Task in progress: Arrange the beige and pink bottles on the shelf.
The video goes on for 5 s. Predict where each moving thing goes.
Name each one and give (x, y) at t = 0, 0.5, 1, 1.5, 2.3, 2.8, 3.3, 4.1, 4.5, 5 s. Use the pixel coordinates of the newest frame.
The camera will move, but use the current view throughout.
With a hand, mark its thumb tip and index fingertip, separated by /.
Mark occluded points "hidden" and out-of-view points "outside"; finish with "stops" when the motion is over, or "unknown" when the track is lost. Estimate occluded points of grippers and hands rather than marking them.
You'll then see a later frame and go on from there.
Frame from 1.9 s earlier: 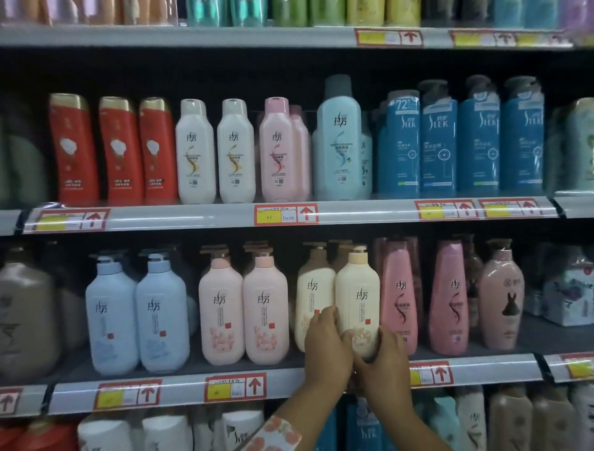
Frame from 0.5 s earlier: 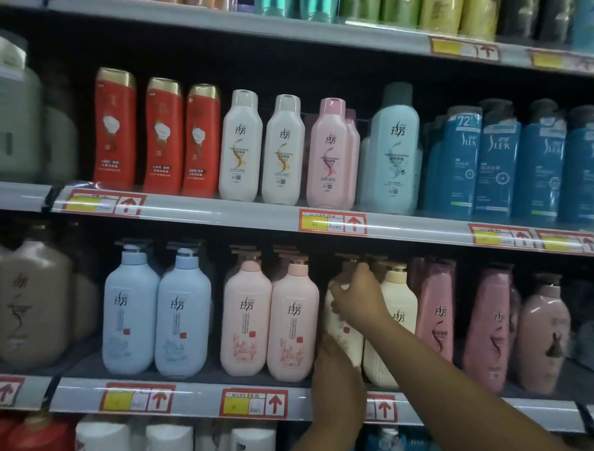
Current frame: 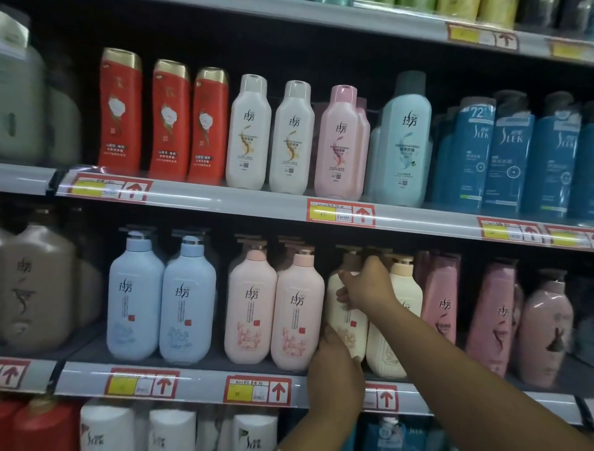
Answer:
left hand: (352, 353)/(327, 318) (346, 360)/(340, 331) (336, 371)/(342, 327) (335, 370)/(338, 329) (332, 377)/(330, 321) (296, 393)/(293, 324) (298, 383)/(291, 341) (255, 369)/(242, 318) (251, 371)/(241, 319) (237, 384)/(244, 323)
right hand: (343, 271)/(352, 270) (339, 264)/(347, 269) (346, 260)/(354, 266) (345, 260)/(352, 266) (356, 275)/(360, 268) (302, 263)/(318, 253) (297, 257)/(306, 265) (291, 256)/(299, 243) (249, 267)/(263, 269) (251, 273)/(263, 248)

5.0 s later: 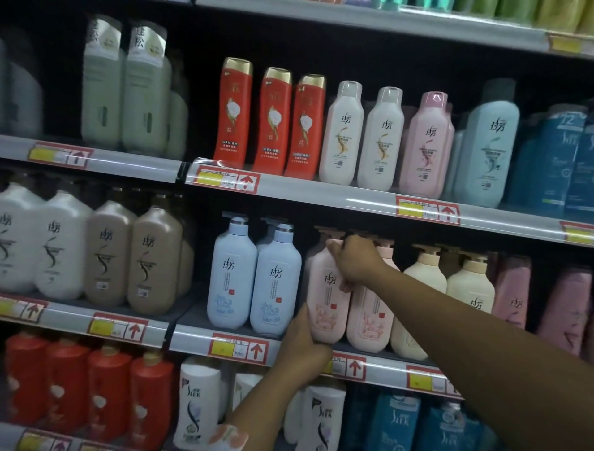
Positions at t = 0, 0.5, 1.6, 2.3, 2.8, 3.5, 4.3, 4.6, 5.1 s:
pale pink pump bottle: (328, 290) (328, 291) (351, 271) stops
tapered rose-pink bottle: (509, 299) (509, 299) (509, 299) (509, 299) (511, 320) (500, 312) (496, 312) (498, 313) (508, 329)
left hand: (328, 355)/(329, 304) (329, 356)/(314, 300) (380, 378)/(364, 325) (522, 307)/(534, 269) (525, 289)/(528, 265) (525, 286)/(524, 260) (526, 284)/(527, 253) (528, 286)/(533, 252) (550, 292)/(552, 255)
right hand: (333, 260)/(341, 239) (335, 242)/(341, 263) (429, 354)/(430, 310) (520, 387)/(533, 349) (500, 366)/(519, 339) (485, 353)/(511, 345) (478, 356)/(509, 344) (483, 361)/(511, 349) (528, 373)/(543, 353)

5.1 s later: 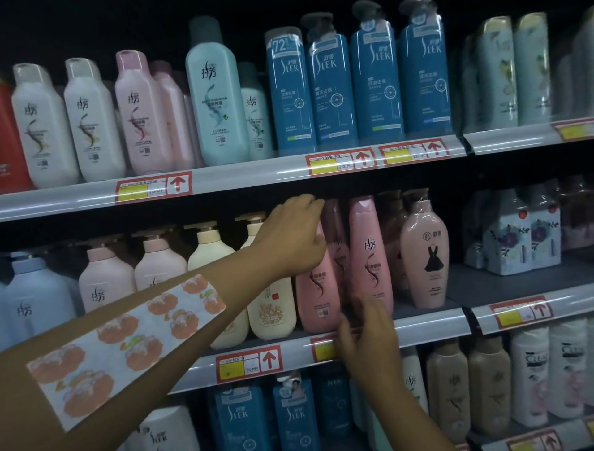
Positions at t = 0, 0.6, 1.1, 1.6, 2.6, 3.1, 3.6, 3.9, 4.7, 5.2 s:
tapered rose-pink bottle: (369, 259) (367, 257) (362, 259) (359, 261) (360, 269) stops
pink bottle with black dress picture: (424, 251) (424, 251) (424, 251) (424, 251) (425, 249) (421, 250) (419, 252) (414, 252) stops
left hand: (322, 232)/(323, 193) (332, 225)/(349, 195) (331, 225)/(346, 197) (325, 221)/(343, 199) (394, 217)/(402, 191) (395, 216)/(408, 201) (384, 218)/(406, 189) (378, 218)/(398, 188) (367, 249)/(383, 203) outside/(238, 389)
right hand: (338, 321)/(353, 294) (347, 304)/(378, 291) (345, 303)/(376, 294) (350, 302)/(384, 285) (398, 295)/(448, 271) (401, 292)/(431, 287) (394, 293)/(427, 287) (395, 295)/(422, 293) (406, 328)/(430, 292) (368, 444)/(382, 387)

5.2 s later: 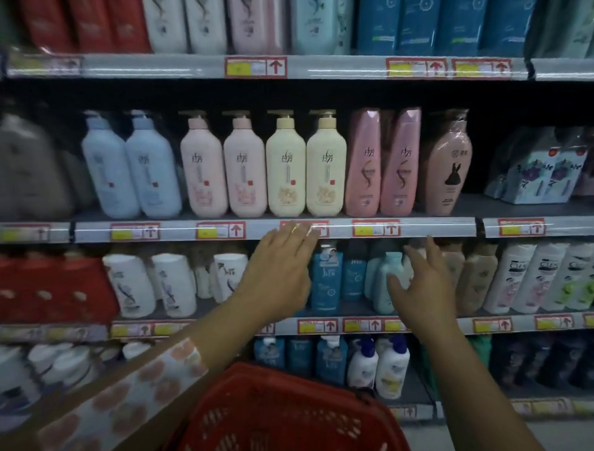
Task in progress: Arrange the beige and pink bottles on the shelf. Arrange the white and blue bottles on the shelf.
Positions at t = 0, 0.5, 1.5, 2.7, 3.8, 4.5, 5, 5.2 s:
white SLEK pump bottle: (231, 274) (231, 274) (229, 275) (223, 276) (216, 281) stops
left hand: (306, 272)/(312, 228) (220, 325)/(217, 281) (231, 299)/(223, 266) (217, 305)/(208, 269) (153, 290)/(149, 271) (171, 315)/(166, 278) (165, 313)/(169, 279) (163, 318)/(168, 282)
right hand: (391, 276)/(407, 247) (328, 312)/(344, 280) (231, 300)/(243, 273) (217, 297)/(230, 279) (208, 314)/(220, 293) (174, 311)/(183, 294) (177, 303)/(187, 296) (179, 305)/(187, 298)

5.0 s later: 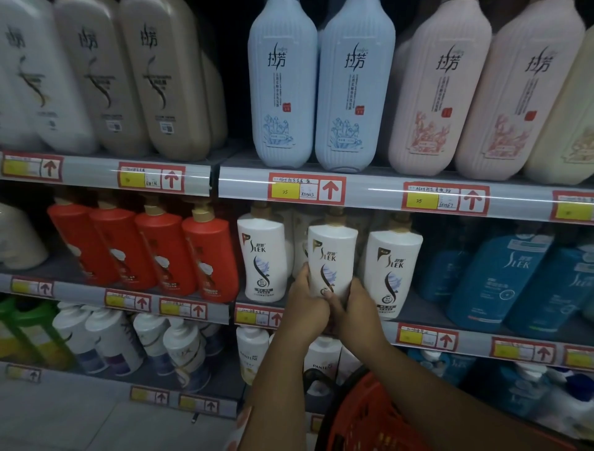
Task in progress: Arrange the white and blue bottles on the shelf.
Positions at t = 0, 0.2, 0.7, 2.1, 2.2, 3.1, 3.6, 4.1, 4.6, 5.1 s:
blue SLEK bottle with dark pump: (497, 279) (497, 279) (497, 279) (497, 279) (497, 279) (497, 279) (497, 279) (497, 279) (489, 277) (483, 276)
left hand: (324, 308)/(324, 260) (321, 315)/(323, 263) (261, 287)/(257, 264) (279, 303)/(269, 258) (280, 304)/(270, 259) (313, 301)/(286, 251) (448, 341)/(438, 276) (485, 363)/(493, 295) (487, 348)/(468, 284) (488, 347)/(459, 281)
right hand: (325, 291)/(335, 282) (328, 295)/(336, 285) (305, 323)/(321, 281) unknown

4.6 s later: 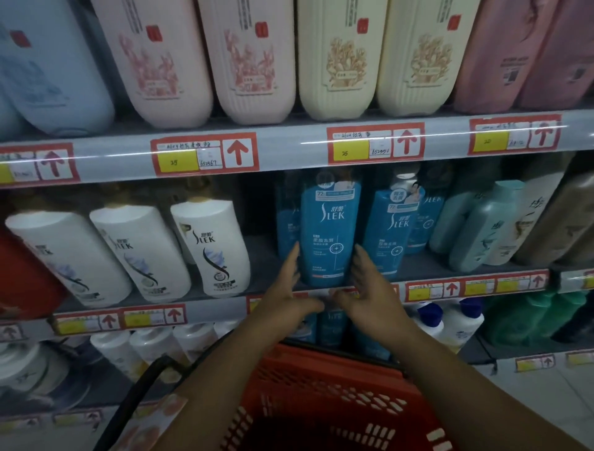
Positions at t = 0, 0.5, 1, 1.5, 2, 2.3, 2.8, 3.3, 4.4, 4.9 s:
blue SLEK bottle with dark pump: (329, 231) (321, 231) (305, 232) stops
blue SLEK bottle with white pump: (390, 228) (390, 228) (390, 228) (390, 228) (390, 228) (390, 228) (387, 232) (382, 232) (357, 229) (356, 230)
left hand: (322, 306)/(305, 243) (322, 305)/(297, 242) (311, 299)/(306, 252) (306, 300)/(286, 242) (315, 293)/(280, 232) (324, 306)/(300, 241) (389, 285)/(356, 223) (399, 291)/(383, 228) (374, 292)/(344, 239) (448, 306)/(411, 250)
right hand: (330, 295)/(345, 243) (322, 296)/(335, 242) (320, 300)/(319, 248) (311, 303)/(320, 243) (335, 296)/(334, 244) (374, 279)/(382, 236) (396, 267)/(411, 228) (395, 262)/(391, 248) (365, 275)/(363, 243) (452, 243)/(459, 224)

